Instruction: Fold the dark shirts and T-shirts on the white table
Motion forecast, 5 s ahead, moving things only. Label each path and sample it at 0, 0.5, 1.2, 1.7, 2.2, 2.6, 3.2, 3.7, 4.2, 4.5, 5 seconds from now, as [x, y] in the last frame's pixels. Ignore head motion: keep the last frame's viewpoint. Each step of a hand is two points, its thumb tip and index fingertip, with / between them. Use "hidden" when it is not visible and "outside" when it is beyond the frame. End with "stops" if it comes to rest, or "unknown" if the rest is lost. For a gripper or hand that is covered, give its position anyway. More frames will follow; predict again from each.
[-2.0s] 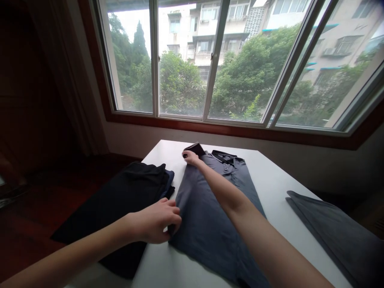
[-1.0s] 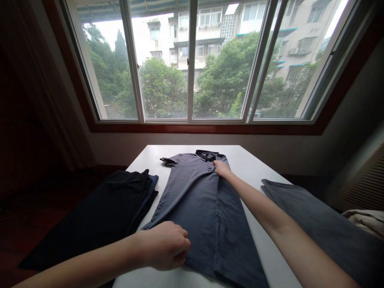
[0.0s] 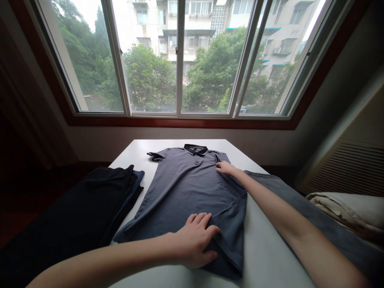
gray-blue polo shirt with black collar: [192, 192] [193, 190] [193, 211] [193, 224] [194, 258] [191, 263] [191, 270] [192, 272] [189, 264] [189, 262] [187, 265]
left hand: [217, 262]/[221, 234] [228, 259]/[233, 233] [151, 281]/[167, 263] [114, 258]/[124, 256] outside outside outside outside outside/[134, 285] outside/[134, 276] outside
right hand: [218, 170]/[217, 167] [258, 161]/[266, 163] [241, 273]/[229, 253] outside outside outside outside outside outside/[272, 284] outside/[268, 281] outside

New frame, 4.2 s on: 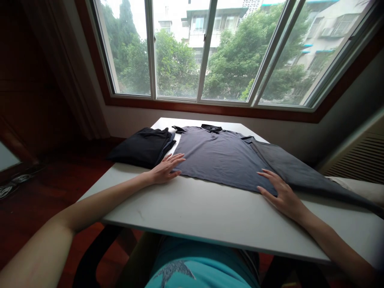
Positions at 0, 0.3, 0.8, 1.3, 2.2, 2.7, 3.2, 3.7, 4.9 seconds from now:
left hand: [180, 172]/[187, 161] [180, 173]/[187, 159] [180, 174]/[183, 170] [179, 173]/[181, 172] stops
right hand: [260, 187]/[258, 174] [258, 189]/[256, 174] [257, 190]/[255, 182] [257, 190]/[256, 189] stops

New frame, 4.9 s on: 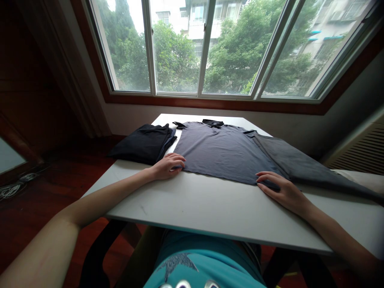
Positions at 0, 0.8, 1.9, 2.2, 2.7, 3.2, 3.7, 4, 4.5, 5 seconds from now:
left hand: [181, 169]/[185, 169] [180, 169]/[184, 169] [181, 169]/[184, 169] [181, 169]/[184, 169] [180, 169]/[184, 167] [181, 169]/[184, 167] [181, 168]/[184, 165] [179, 164]/[182, 162] stops
right hand: [260, 186]/[259, 184] [259, 186]/[258, 183] [259, 185]/[258, 183] [259, 186]/[258, 183] [259, 185]/[259, 184] [260, 184]/[260, 184] [264, 181]/[264, 181] [268, 179]/[269, 180] [272, 180]/[273, 181] [273, 180]/[273, 180]

